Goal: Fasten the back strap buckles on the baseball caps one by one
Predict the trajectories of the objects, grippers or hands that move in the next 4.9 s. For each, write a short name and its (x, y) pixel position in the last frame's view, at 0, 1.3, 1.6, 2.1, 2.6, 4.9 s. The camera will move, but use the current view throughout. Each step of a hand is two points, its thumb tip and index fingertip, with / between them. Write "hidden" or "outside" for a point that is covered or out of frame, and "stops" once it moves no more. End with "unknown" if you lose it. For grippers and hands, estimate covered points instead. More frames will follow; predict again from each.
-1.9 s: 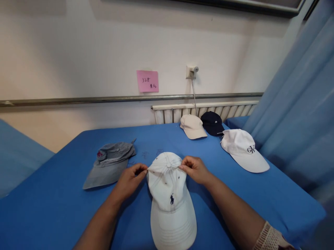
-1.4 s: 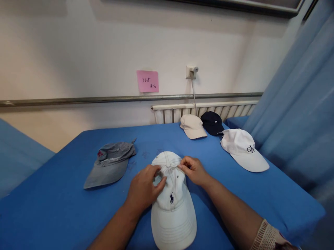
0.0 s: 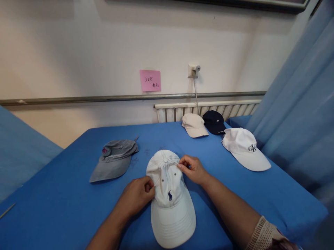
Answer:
pale blue cap with polo logo: (170, 196) (167, 193) (167, 194) (167, 194) (163, 193) hidden
left hand: (154, 188)/(152, 192) (148, 184)/(148, 186) (157, 177)/(154, 169) (150, 169)/(150, 170) (149, 173)/(148, 175) (173, 189)/(173, 192)

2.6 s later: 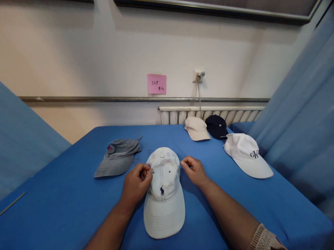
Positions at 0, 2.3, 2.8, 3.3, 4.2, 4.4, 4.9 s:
pale blue cap with polo logo: (163, 192) hidden (220, 158) stops
gray cap with white lettering: (118, 156) (118, 156) (118, 156) (118, 156) (114, 154) (142, 151) (141, 147)
left hand: (151, 171)/(150, 173) (173, 189)/(173, 193) (170, 192)/(172, 194) (168, 191)/(170, 193) (134, 153)/(135, 153) (147, 158)/(150, 160) (122, 140)/(116, 141)

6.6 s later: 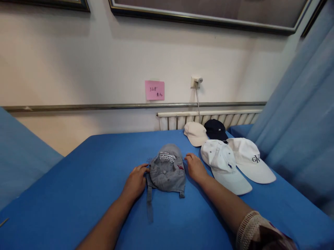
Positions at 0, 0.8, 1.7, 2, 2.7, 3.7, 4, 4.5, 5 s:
gray cap with white lettering: (168, 169) (169, 169) (168, 160) (167, 161) stops
left hand: (143, 178)/(151, 172) (155, 206)/(162, 200) (169, 183)/(167, 186) (166, 179)/(163, 185) (164, 183)/(165, 183) (165, 181)/(166, 183) (165, 181)/(166, 182) (156, 177)/(158, 180) (167, 184)/(169, 185)
right hand: (190, 164)/(184, 161) (187, 196)/(185, 191) (183, 167)/(185, 169) (177, 174)/(178, 175) (172, 184)/(175, 184) (165, 191)/(170, 184) (164, 192)/(169, 184) (166, 193)/(161, 187) (172, 186)/(167, 183)

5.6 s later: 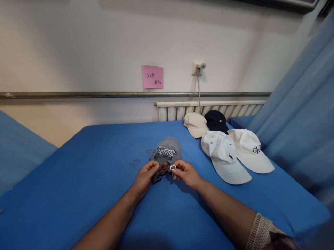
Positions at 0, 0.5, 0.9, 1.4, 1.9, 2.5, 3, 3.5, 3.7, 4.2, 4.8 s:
left hand: (161, 164)/(161, 167) (165, 169)/(164, 172) (166, 169)/(163, 171) (166, 170)/(164, 171) (166, 170)/(164, 171) (167, 172)/(163, 170) (169, 174)/(164, 170) (167, 171)/(162, 169) (157, 165)/(156, 166) (157, 167)/(156, 168) (166, 173)/(165, 173)
right hand: (171, 170)/(172, 171) (169, 174)/(174, 171) (170, 173)/(175, 169) (171, 170)/(173, 172) (172, 168)/(173, 173) (168, 176)/(171, 171) (170, 174)/(170, 175) (169, 179)/(169, 173) (171, 174)/(170, 173) (172, 172)/(171, 172) (170, 176)/(170, 174)

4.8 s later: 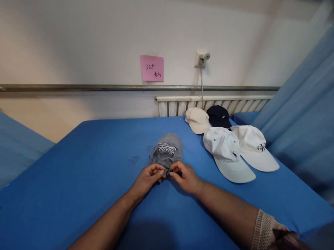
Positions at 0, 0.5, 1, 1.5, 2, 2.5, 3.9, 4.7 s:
left hand: (166, 172)/(165, 171) (166, 173)/(165, 171) (167, 173)/(168, 173) (168, 175)/(163, 179) (167, 174)/(163, 180) (167, 173)/(164, 179) (165, 175)/(163, 179) (168, 175)/(165, 176)
right hand: (171, 174)/(170, 172) (171, 173)/(171, 171) (171, 174)/(169, 171) (169, 176)/(169, 173) (169, 179)/(168, 175) (169, 176)/(166, 173) (168, 180)/(166, 175) (168, 179)/(165, 173)

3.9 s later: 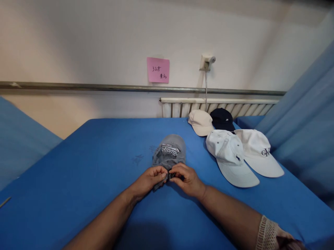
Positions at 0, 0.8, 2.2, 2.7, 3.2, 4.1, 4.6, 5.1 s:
left hand: (168, 174)/(166, 178) (171, 175)/(168, 176) (171, 175)/(167, 172) (170, 174)/(167, 173) (170, 174)/(166, 172) (171, 176)/(168, 175) (171, 178)/(171, 170) (171, 179)/(173, 171)

